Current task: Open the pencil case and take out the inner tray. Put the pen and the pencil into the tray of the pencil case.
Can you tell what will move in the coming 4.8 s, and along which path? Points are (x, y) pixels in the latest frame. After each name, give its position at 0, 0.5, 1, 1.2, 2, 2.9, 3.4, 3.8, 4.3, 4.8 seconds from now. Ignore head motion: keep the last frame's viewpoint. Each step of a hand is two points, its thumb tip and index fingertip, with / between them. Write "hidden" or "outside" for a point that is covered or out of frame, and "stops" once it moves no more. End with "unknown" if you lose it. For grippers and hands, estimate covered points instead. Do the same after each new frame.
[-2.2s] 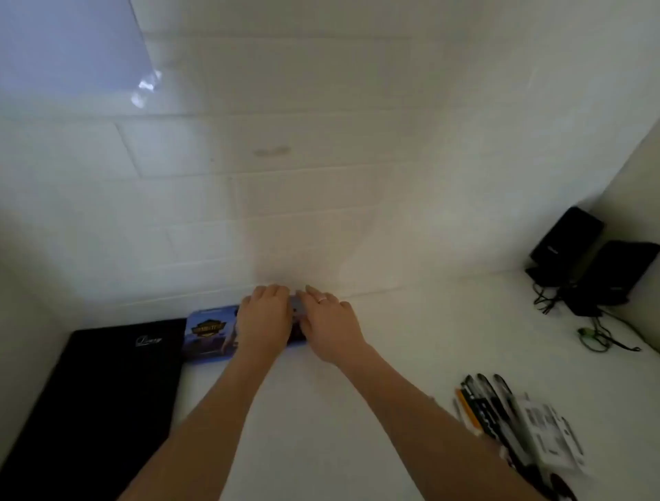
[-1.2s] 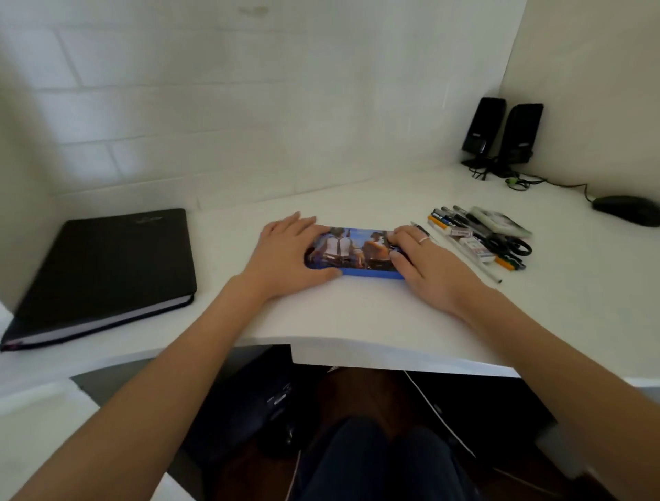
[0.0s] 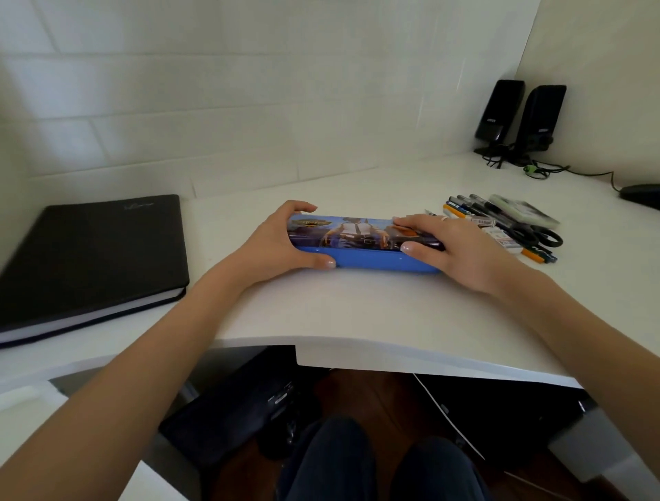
blue tin pencil case: (363, 243) (369, 229) (368, 227) (362, 222) (335, 210) (335, 200) (344, 192) stops
blue inner tray: hidden (368, 243) (370, 239) (367, 235) (357, 225) (382, 261) (385, 260) (414, 263) (413, 259) (413, 258)
clear pen with black grip: (452, 226) (452, 226) (452, 226) (452, 226) (452, 226) (452, 226) (452, 226) (440, 223) (410, 214) (404, 214)
left hand: (332, 262)/(319, 211) (327, 264)/(286, 176) (342, 262)/(322, 208) (344, 260)/(318, 210) (328, 250)/(302, 199) (292, 219)/(299, 216) (347, 240)/(351, 233) (383, 237)/(390, 232) (375, 199)/(388, 210) (382, 241)/(397, 227)
right hand: (404, 243)/(394, 219) (426, 181)/(436, 182) (431, 207)/(421, 201) (404, 206)/(397, 197) (389, 229)/(394, 227) (397, 228)/(393, 234) (471, 219)/(467, 210) (437, 217)/(444, 229) (408, 227)/(389, 219) (427, 201)/(436, 203)

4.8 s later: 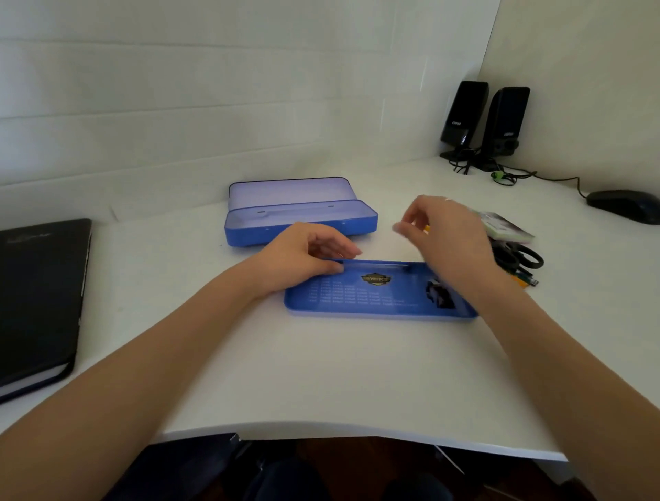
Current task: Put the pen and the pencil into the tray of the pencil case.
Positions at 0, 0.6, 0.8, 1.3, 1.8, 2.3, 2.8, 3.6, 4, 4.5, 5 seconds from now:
white pencil: hidden (379, 232) (366, 263) (363, 268) (365, 267) (365, 267) (365, 267) (365, 267) (369, 275) (369, 287) (366, 289)
orange pencil: (474, 258) (474, 258) (474, 258) (474, 258) (452, 242) (399, 229) (378, 267) (383, 273) (384, 278) (385, 292) (383, 295)
clear pen with black cap: hidden hidden hidden hidden hidden hidden hidden (447, 215) (448, 217) (439, 226) (431, 226)
left hand: (342, 270)/(359, 254) (324, 265)/(351, 240) (317, 266)/(350, 238) (340, 275)/(354, 240) (338, 272)/(354, 242) (324, 269)/(349, 240) (326, 247)/(348, 242) (339, 274)/(350, 252) (351, 279)/(351, 272) (352, 295)/(359, 284) (336, 258)/(343, 254)
right hand: (393, 221)/(403, 222) (383, 226)/(369, 223) (372, 261)/(350, 254) (358, 254)/(371, 252) (458, 240)/(462, 238) (397, 226)/(396, 228) (375, 265)/(375, 266) (486, 217)/(470, 216) (478, 232)/(478, 231) (440, 239)/(453, 238) (429, 233)/(436, 233)

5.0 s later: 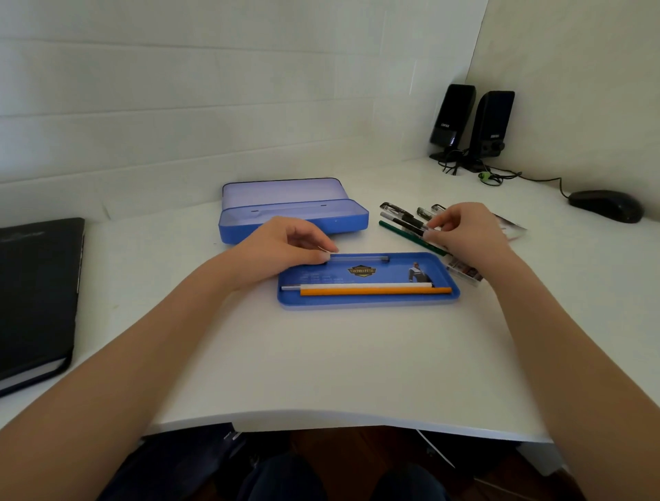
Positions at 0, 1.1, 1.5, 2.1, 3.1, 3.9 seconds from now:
clear pen with black cap: (421, 224) (346, 265) stops
clear pen with black cap: hidden (445, 223) (439, 227) (356, 263) (339, 271) (339, 271)
clear pen with black cap: hidden (448, 215) (448, 215) (448, 215) (449, 218) (445, 238)
black-handled scissors: (499, 253) (499, 253) (499, 253) (499, 253) hidden (466, 253)
left hand: (329, 255)/(335, 251) (321, 263)/(338, 246) (322, 264)/(339, 247) (313, 260)/(334, 244) (326, 269)/(342, 250) (326, 271)/(343, 251)
right hand: (418, 232)/(425, 231) (468, 231)/(462, 226) (453, 230)/(461, 227) (369, 264)/(372, 257) (460, 229)/(451, 220) (470, 237)/(474, 231)

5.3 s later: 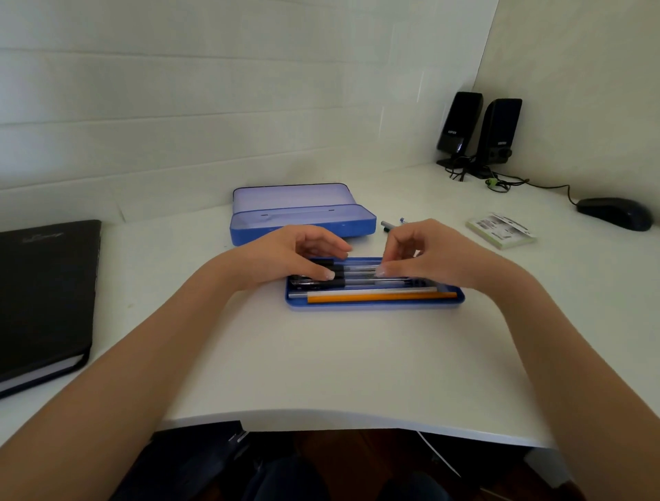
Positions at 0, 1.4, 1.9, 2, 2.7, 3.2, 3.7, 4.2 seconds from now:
orange pencil: (381, 296) (361, 292) (355, 292) (357, 292) (364, 288) stops
black pencil: (389, 226) (367, 255) (350, 299) (352, 299) (372, 290) stops
green pencil: (388, 230) (388, 230) (388, 230) (388, 230) (420, 239) (375, 287) (367, 298) (371, 297)
colorful patterned pencil: (436, 232) (436, 232) (436, 232) (436, 232) (436, 232) (436, 232) (436, 232) (454, 232)
left hand: (331, 278)/(349, 252) (339, 293)/(360, 256) (340, 291)/(360, 258) (341, 296)/(361, 260) (337, 301)/(363, 261) (332, 297)/(362, 261) (341, 298)/(362, 262) (340, 300)/(364, 264)
right hand: (375, 273)/(388, 272) (371, 259)/(366, 256) (362, 300)/(378, 296) (356, 298)/(375, 295) (429, 239)/(427, 240) (380, 287)/(377, 287) (367, 299)/(373, 294) (432, 225)/(431, 215)

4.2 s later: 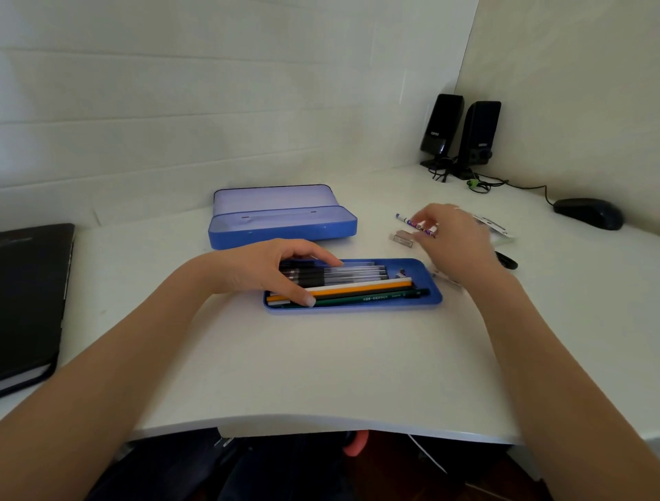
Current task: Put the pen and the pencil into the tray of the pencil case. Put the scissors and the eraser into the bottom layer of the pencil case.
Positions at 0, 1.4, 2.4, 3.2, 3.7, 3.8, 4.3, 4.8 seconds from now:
blue tin pencil case: (282, 215) (282, 215) (282, 215) (287, 202) (299, 192) (301, 192) (326, 233) (324, 257)
blue inner tray: (353, 285) (353, 286) (353, 286) (352, 262) (351, 234) (347, 234) hidden hidden
colorful patterned pencil: (431, 233) (374, 295) (350, 303) (334, 245) (334, 245) (334, 245) hidden hidden
left hand: (319, 303)/(344, 266) (314, 301)/(343, 264) (306, 269)/(331, 261) (275, 225)/(274, 206) (288, 223)/(290, 205) (288, 224)/(291, 206) (296, 194)/(299, 215) (255, 219)/(254, 210)
right hand: (412, 227)/(412, 216) (371, 300)/(375, 295) (346, 297)/(353, 290) (344, 282)/(358, 281) (374, 244)/(360, 239) (379, 231)/(367, 228) (391, 215)/(378, 210) (388, 238)/(379, 226)

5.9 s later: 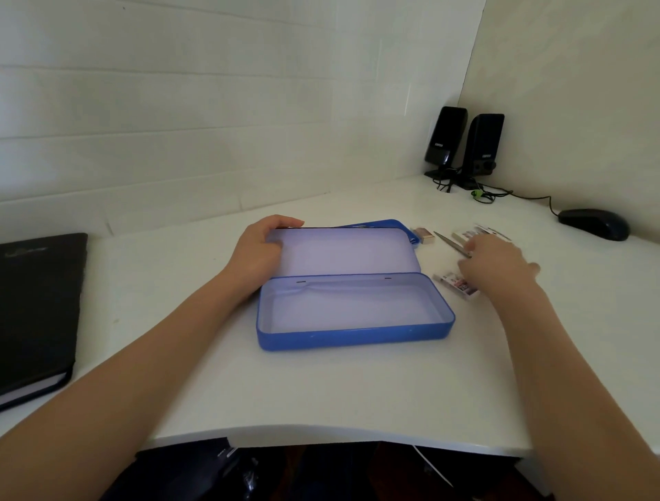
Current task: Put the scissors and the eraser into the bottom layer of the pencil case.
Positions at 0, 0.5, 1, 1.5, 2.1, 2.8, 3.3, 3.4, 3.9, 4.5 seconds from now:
black-handled scissors: (464, 251) (458, 259) (392, 238) (342, 317) (352, 316) stops
white eraser in printed sleeve: (457, 284) (457, 284) (457, 284) (457, 284) (457, 284) (418, 284) (430, 312) stops
right hand: (472, 261)/(467, 247) (467, 265)/(464, 259) (391, 244)/(386, 238) (335, 324)/(321, 316) (426, 264)/(435, 253) (398, 259)/(398, 261) (405, 307)/(399, 306) (413, 304)/(397, 306) (421, 239)/(404, 224) (425, 236)/(415, 221)

